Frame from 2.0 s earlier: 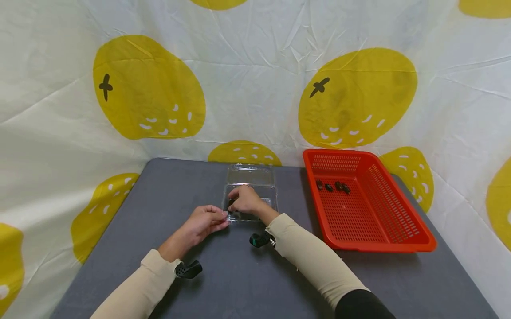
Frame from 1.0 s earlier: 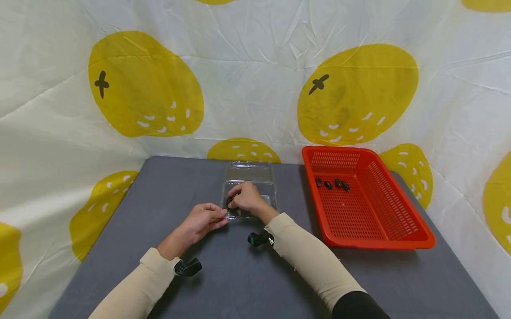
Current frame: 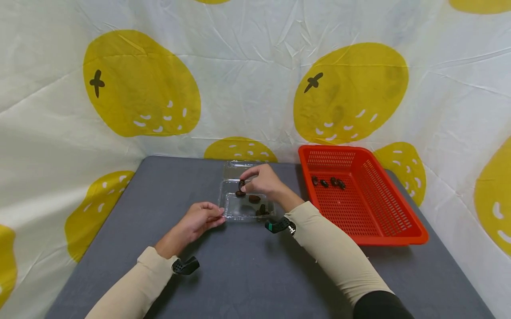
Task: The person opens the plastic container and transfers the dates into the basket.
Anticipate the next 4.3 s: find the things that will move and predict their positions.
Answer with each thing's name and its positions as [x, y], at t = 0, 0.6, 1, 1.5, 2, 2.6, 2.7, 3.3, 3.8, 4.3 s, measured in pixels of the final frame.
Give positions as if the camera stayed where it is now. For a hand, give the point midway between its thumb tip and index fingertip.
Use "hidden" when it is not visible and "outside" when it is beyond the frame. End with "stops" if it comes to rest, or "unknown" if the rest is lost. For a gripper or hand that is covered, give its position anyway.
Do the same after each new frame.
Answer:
dark brown date: [241, 185] [261, 181] [272, 179] [287, 175] [306, 171] [318, 172] [320, 173] [324, 175] [324, 180] [323, 183]
right hand: [245, 186] [266, 180] [277, 178] [292, 173] [311, 170] [324, 171] [326, 171] [331, 173] [330, 178] [329, 181]

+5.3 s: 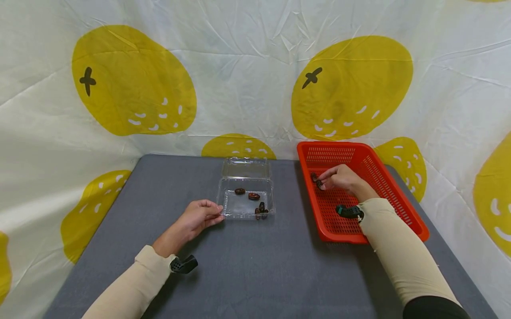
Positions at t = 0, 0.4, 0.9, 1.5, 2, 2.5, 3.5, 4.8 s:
dark brown date: [319, 183] [319, 186] [317, 190] stops
right hand: [326, 183] [325, 185] [325, 187] [324, 188] [320, 193] [323, 191] [299, 163] [253, 189]

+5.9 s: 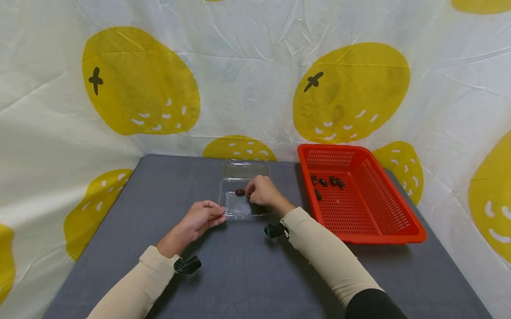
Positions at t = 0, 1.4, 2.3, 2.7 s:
reddish brown date: [252, 198] [269, 179] [303, 171] [317, 173]
right hand: [254, 197] [273, 179] [308, 173] [322, 173]

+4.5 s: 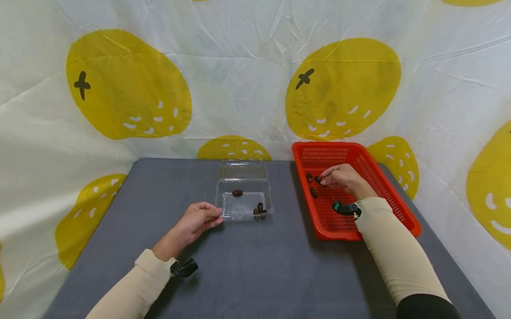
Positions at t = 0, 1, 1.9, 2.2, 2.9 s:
reddish brown date: [321, 181] [322, 189] [322, 193] stops
right hand: [328, 179] [327, 185] [327, 189] [328, 182] [308, 163]

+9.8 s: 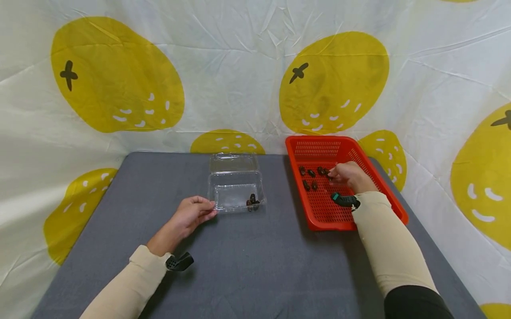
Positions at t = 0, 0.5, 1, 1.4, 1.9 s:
dark brown date: [330, 175] [327, 184] stops
right hand: [335, 174] [334, 180] [334, 183] [328, 173] [307, 158]

